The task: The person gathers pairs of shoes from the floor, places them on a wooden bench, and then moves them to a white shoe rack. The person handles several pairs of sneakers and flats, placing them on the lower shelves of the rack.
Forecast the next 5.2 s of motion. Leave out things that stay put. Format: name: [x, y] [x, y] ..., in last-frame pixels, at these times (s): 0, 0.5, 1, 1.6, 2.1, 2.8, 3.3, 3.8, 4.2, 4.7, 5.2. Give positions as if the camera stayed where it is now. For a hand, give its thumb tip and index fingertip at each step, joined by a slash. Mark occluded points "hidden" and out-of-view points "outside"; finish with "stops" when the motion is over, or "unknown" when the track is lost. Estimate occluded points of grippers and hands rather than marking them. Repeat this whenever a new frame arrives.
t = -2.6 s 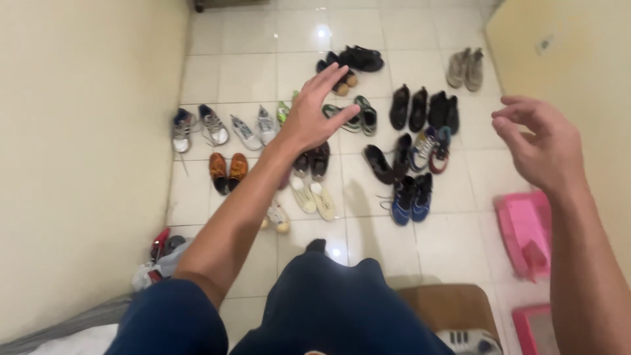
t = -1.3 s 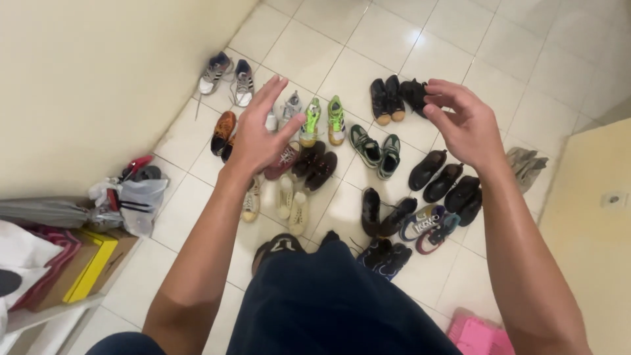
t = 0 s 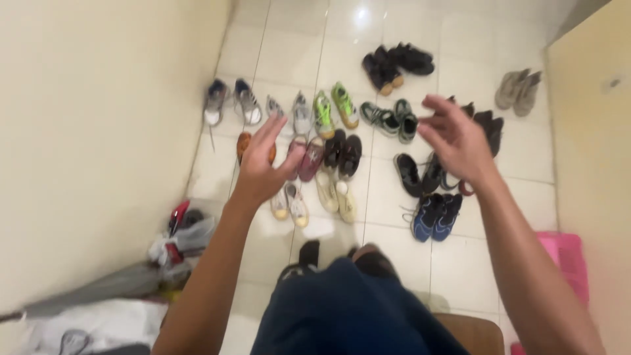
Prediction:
cream canvas sneaker with white laces: [297, 204] [297, 204] [297, 204] [297, 204] [297, 204] [297, 204] [266, 188] [268, 181] [282, 150] [356, 191] outside
left hand: [301, 152]/[286, 118] [295, 205]/[277, 167] [276, 221]/[258, 176] [225, 205]/[214, 175] [240, 191]/[231, 173] [264, 205]/[256, 190] [263, 209]/[254, 196] [266, 205]/[258, 188] [268, 186]/[263, 167] [284, 193]/[287, 159] [365, 337]/[391, 290]
right hand: [419, 131]/[428, 95] [396, 184]/[412, 139] [364, 197]/[380, 153] [273, 186]/[295, 154] [269, 189]/[281, 171] [280, 210]/[292, 193] [280, 211]/[294, 190] [283, 210]/[296, 187] [293, 195]/[317, 172] [349, 234]/[393, 218] outside

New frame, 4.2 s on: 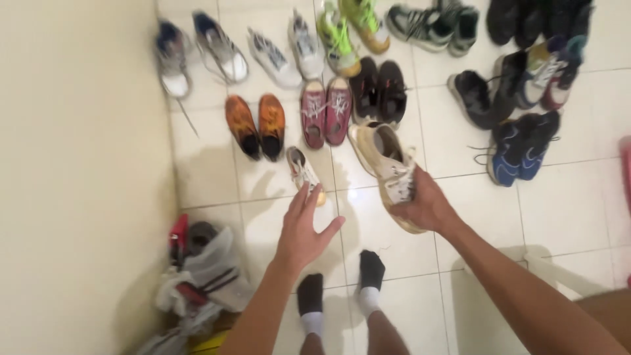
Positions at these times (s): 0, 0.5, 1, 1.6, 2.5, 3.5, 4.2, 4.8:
cream canvas sneaker with white laces: [391, 176] outside outside outside outside outside outside outside
left hand: [344, 220]/[320, 184] [502, 329]/[462, 226] outside outside outside outside outside outside
right hand: [381, 213]/[402, 159] outside outside outside outside outside outside outside

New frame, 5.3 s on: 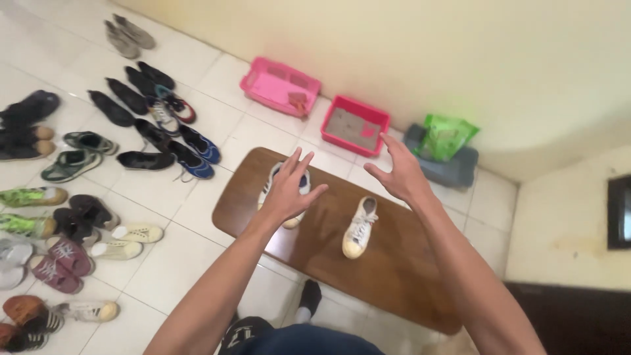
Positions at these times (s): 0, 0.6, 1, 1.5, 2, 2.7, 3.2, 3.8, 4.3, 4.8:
cream canvas sneaker with red heart: [89, 312] [89, 312] [89, 312] [89, 312] [89, 312] [89, 312] [89, 312] [89, 312] [89, 313] [104, 307]
left hand: [326, 190]/[311, 154] [148, 245]/[107, 210] outside outside outside outside outside outside [61, 354]/outside outside
right hand: [367, 166]/[381, 133] [190, 189]/[186, 136] outside outside outside outside outside [52, 331]/[42, 318] [83, 329]/[69, 305] [95, 318]/[94, 302]

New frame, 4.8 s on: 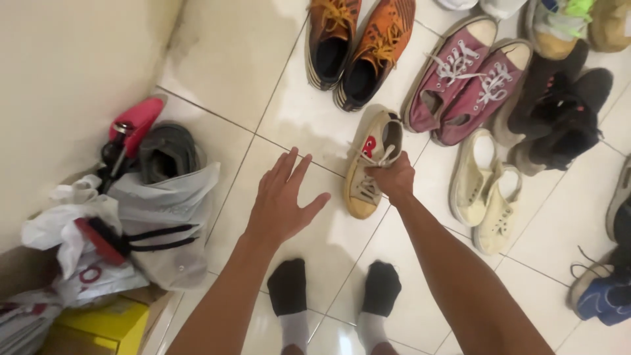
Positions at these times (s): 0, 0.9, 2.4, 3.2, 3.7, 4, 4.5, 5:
cream canvas sneaker with red heart: [373, 164] outside hidden hidden outside outside outside outside

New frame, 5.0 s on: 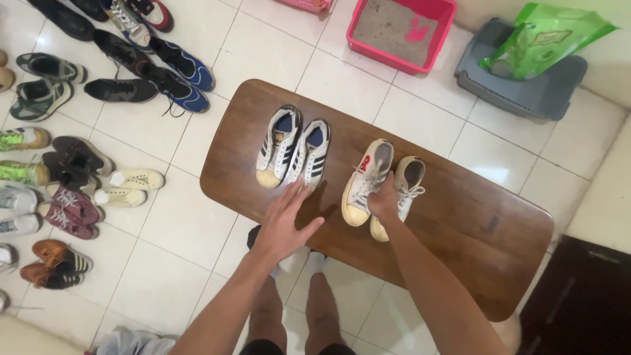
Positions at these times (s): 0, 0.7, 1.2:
cream canvas sneaker with red heart: [367, 182] [365, 197] [365, 197]
left hand: [326, 222]/[312, 186] [292, 242]/[263, 195] [48, 333]/outside
right hand: [374, 193]/[392, 171] [357, 186]/[364, 147] [85, 243]/[47, 158]

